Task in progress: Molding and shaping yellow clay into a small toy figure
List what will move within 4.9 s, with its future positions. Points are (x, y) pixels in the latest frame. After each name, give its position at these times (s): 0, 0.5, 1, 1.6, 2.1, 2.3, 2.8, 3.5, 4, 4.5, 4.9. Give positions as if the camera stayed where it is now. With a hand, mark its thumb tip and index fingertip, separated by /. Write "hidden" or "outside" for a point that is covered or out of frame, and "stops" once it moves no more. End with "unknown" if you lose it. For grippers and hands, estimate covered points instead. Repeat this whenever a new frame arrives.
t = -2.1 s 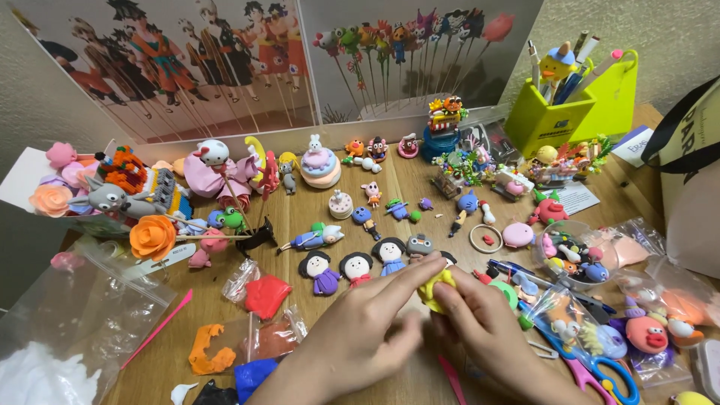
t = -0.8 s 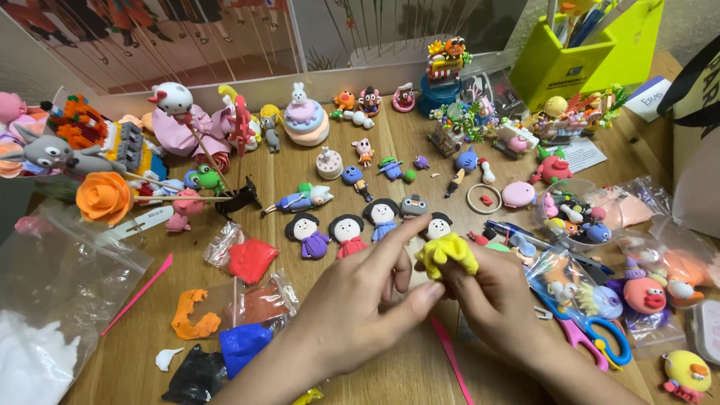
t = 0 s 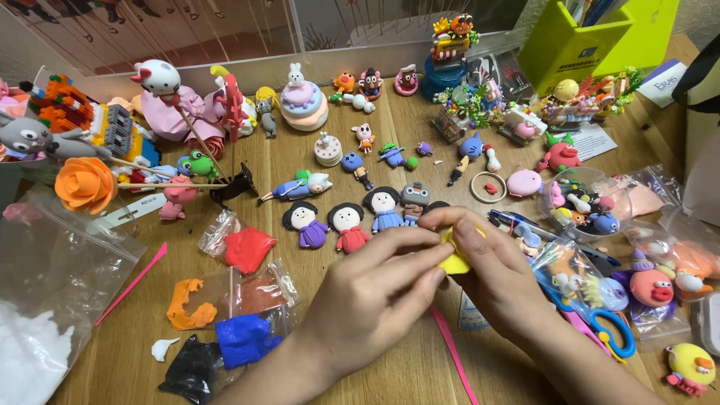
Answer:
lump of yellow clay: (454, 256) (458, 255) (422, 239) (429, 233) (444, 249) (441, 249) (458, 267) (404, 277) (339, 247) (406, 220) (368, 216)
yellow clay duck head on a stick: outside outside outside outside outside outside outside outside outside (535, 89) (475, 191)
left hand: (438, 277)/(450, 246) (442, 278)/(427, 251) (414, 251)/(401, 226) (422, 246)/(424, 212) (424, 251)/(428, 233) (421, 249)/(412, 227) (450, 284)/(416, 237) (437, 303)/(410, 236) (342, 236)/(354, 246) (400, 245)/(412, 174) (370, 227)/(374, 239)
right hand: (463, 224)/(423, 225) (486, 221)/(422, 205) (440, 252)/(425, 212) (433, 259)/(431, 242) (462, 221)/(482, 204) (472, 216)/(434, 221) (454, 235)/(430, 215) (464, 162)/(370, 208) (566, 26)/(586, 19) outside (460, 285)/(453, 289)

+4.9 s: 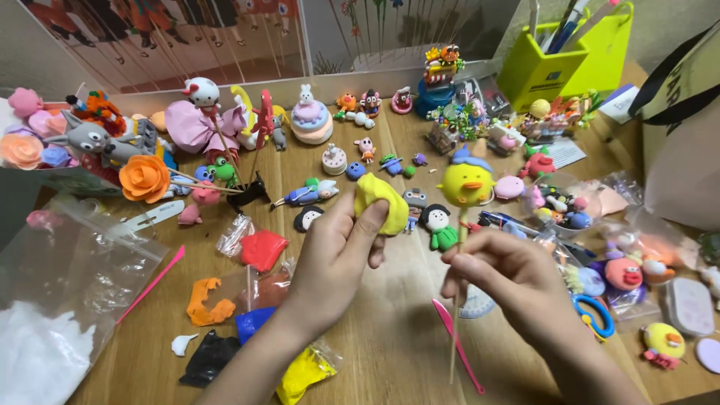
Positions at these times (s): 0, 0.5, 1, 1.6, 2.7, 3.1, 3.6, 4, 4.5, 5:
lump of yellow clay: (380, 202) (371, 197) (337, 204) (374, 200) (358, 191) (358, 202) (366, 194) (338, 221) (375, 203) (367, 196)
yellow clay duck head on a stick: (467, 183) (448, 199) (438, 211) (439, 209) (433, 209) (438, 205) (434, 204) (432, 205) (438, 201) (686, 49)
left hand: (383, 211)/(384, 223) (369, 217)/(383, 181) (359, 197)/(350, 195) (367, 201)/(378, 154) (365, 196)/(366, 155) (354, 221)/(376, 175) (365, 196)/(381, 166) (315, 176)/(353, 230) (383, 213)/(373, 171) (370, 207)/(358, 166)
right hand: (458, 262)/(451, 268) (442, 270)/(434, 272) (436, 280)/(428, 281) (438, 279)/(427, 277) (438, 278)/(427, 276) (439, 275)/(428, 272) (437, 273)/(426, 271) (436, 275)/(426, 272) (442, 272)/(431, 269) (574, 125)/(566, 130)

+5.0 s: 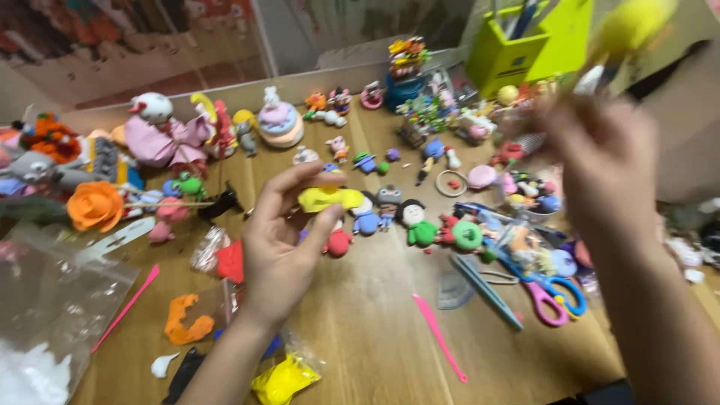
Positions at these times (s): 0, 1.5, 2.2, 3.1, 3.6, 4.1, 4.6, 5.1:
lump of yellow clay: (328, 199) (396, 361) outside (367, 352) (362, 362) stops
small plastic bag of yellow clay: (286, 378) (286, 378) (286, 378) (306, 375) outside (340, 397) (346, 403) outside
pink plastic clay knife: (439, 336) (439, 336) (439, 336) (439, 336) (439, 336) (429, 336) (415, 391) outside
left hand: (338, 207)/(321, 167) (389, 346)/(384, 274) outside/(412, 332) (328, 381)/(296, 351) outside outside/(316, 397) outside outside/(344, 389)
right hand: (534, 107)/(527, 113) (482, 296)/(439, 233) (441, 402)/(433, 312) (379, 374)/(353, 344) (424, 338)/(424, 325) (426, 330)/(432, 320) (425, 384)/(428, 377) (392, 399)/(392, 395)

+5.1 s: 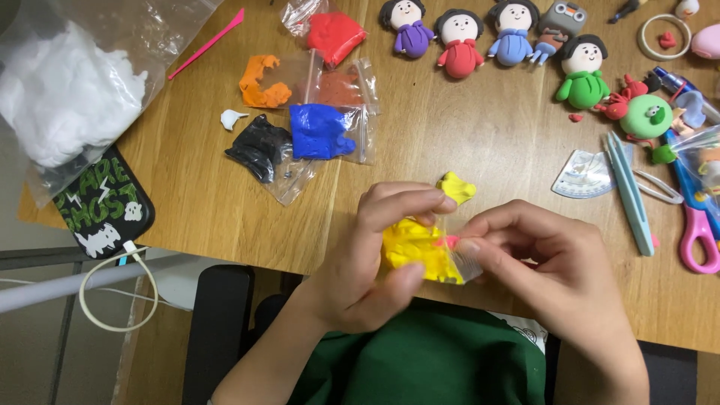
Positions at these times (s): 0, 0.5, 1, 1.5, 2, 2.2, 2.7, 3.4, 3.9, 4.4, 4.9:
lump of yellow clay: (456, 188) (456, 188) (456, 188) (456, 188) (456, 188) (470, 197) (481, 191) (488, 192) (487, 195) stops
small plastic bag of yellow clay: (422, 250) (455, 257) (423, 242) (365, 216) (365, 212) (361, 211) (421, 299) (421, 298) (418, 298) (420, 229) (436, 255)
pink plastic clay knife: (452, 242) (469, 254) (491, 241) (466, 199) (470, 208) (508, 222) (517, 235) (482, 212) (492, 205) (490, 264) (487, 273)
left hand: (425, 264)/(434, 201) (436, 239)/(457, 222) (402, 235)/(413, 205) (352, 211)/(343, 161) (357, 211)/(347, 160) (353, 210)/(343, 159) (454, 239)/(474, 200) (457, 239)/(464, 194) (452, 237)/(458, 194) (421, 256)/(447, 175) (432, 272)/(472, 209)
right hand: (466, 247)/(464, 245) (479, 249)/(468, 251) (505, 236)/(498, 245) (472, 210)/(478, 202) (477, 231)/(471, 213) (507, 223)/(503, 216) (500, 230)/(489, 216) (493, 240)/(483, 219) (506, 231)/(495, 211) (495, 271)/(498, 267) (484, 279)/(479, 275)

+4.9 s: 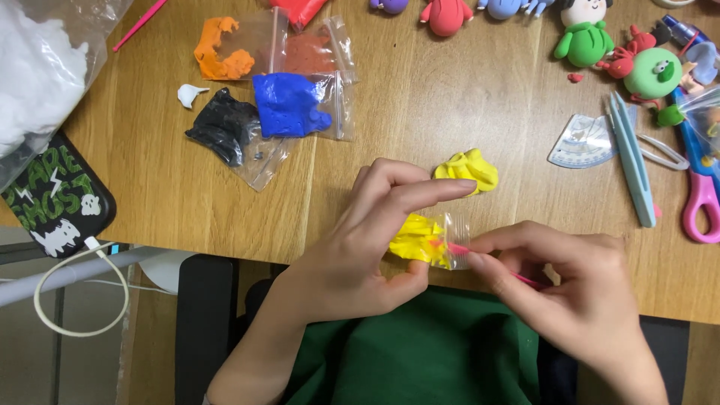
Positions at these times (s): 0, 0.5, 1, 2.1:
small plastic bag of yellow clay: (422, 240) (423, 233) (411, 229) (397, 201)
pink plastic clay knife: (478, 256) (449, 254) (476, 242) (575, 196)
left hand: (419, 258)/(460, 189) (423, 252)/(463, 179) (416, 247)/(439, 180) (403, 213)/(411, 180)
right hand: (474, 262)/(469, 258) (461, 257)/(458, 265) (495, 244)/(490, 250) (566, 183)/(571, 173)

